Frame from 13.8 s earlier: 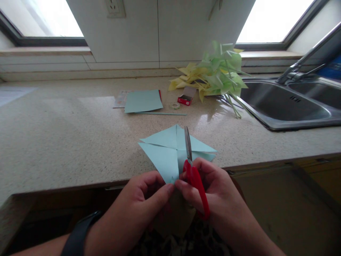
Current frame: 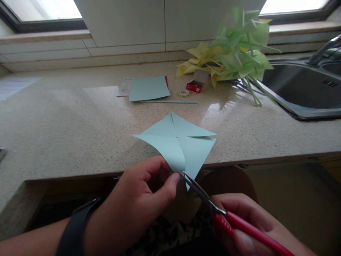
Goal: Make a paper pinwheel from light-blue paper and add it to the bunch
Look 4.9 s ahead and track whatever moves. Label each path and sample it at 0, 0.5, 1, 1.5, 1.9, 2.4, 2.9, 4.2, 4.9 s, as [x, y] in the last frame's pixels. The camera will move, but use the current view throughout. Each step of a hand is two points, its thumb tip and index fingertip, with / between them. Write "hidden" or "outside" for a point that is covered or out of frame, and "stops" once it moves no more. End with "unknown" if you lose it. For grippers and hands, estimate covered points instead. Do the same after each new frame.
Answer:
light-blue paper square with diagonal cuts: [177, 139] [178, 137] [179, 135] [186, 140] [188, 141] [187, 142] [191, 140] [185, 140] [180, 145]
red-handled scissors: hidden hidden [223, 207] [227, 206] [228, 203] [225, 194] [229, 180] [222, 156] [219, 159]
left hand: [181, 175]/[179, 183] [181, 175]/[180, 184] [183, 170]/[182, 164] [185, 174]/[184, 175] [188, 183]/[187, 167] [188, 180]/[189, 176] [190, 178]/[191, 172] [193, 177]/[190, 178] [201, 178]/[194, 178]

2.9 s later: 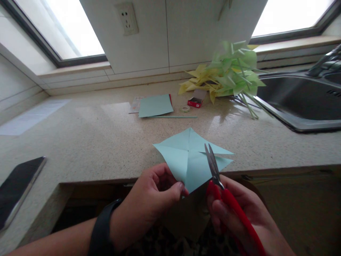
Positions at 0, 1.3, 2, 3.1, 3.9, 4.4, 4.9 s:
light-blue paper square with diagonal cuts: [189, 151] [184, 152] [180, 156] [180, 152] [169, 152] [170, 143] [174, 147]
red-handled scissors: [221, 187] [214, 166] [212, 169] [213, 172] hidden hidden [225, 193]
left hand: [188, 184]/[189, 180] [191, 184]/[189, 185] [198, 185]/[193, 186] [183, 181]/[183, 192] [142, 163]/[140, 174] [150, 167]/[152, 157] [177, 186]/[183, 175]
right hand: [208, 203]/[214, 212] [195, 180]/[203, 181] [196, 186]/[204, 184] [195, 187]/[199, 187] unknown

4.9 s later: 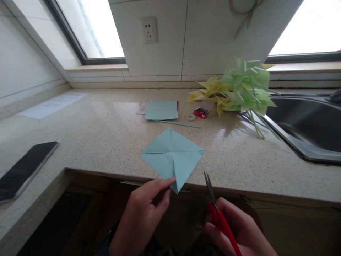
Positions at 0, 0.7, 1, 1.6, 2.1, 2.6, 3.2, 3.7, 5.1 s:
light-blue paper square with diagonal cuts: [173, 153] [180, 168] [177, 169] [181, 164] [180, 164] [177, 164] [178, 166] [177, 167] [172, 168]
red-handled scissors: [216, 208] [217, 194] [218, 190] [245, 209] [205, 192] [202, 189] [204, 190] [204, 190] [203, 193]
left hand: [169, 191]/[177, 181] [176, 211]/[184, 202] [177, 211]/[186, 204] [173, 196]/[174, 193] [174, 199]/[174, 199] [174, 208]/[174, 196] [175, 201]/[179, 207] [182, 204]/[181, 211] [182, 205]/[184, 212]
right hand: [205, 220]/[213, 231] [196, 201]/[197, 194] [197, 197]/[204, 202] [206, 202]/[216, 206] [184, 201]/[189, 198] [182, 196]/[191, 200] [182, 198]/[191, 200] [182, 199]/[191, 201] [181, 202]/[189, 201]

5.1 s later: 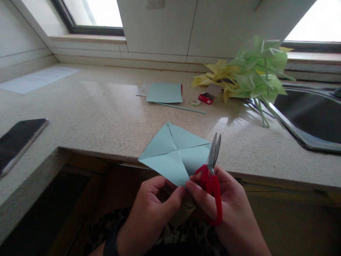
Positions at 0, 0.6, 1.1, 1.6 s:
red-handled scissors: [210, 175] [217, 183] hidden hidden
left hand: [188, 186]/[187, 192] [182, 182]/[183, 190] [180, 178]/[182, 184] [181, 176]/[184, 182]
right hand: [187, 182]/[194, 182] [201, 195]/[210, 204] unknown

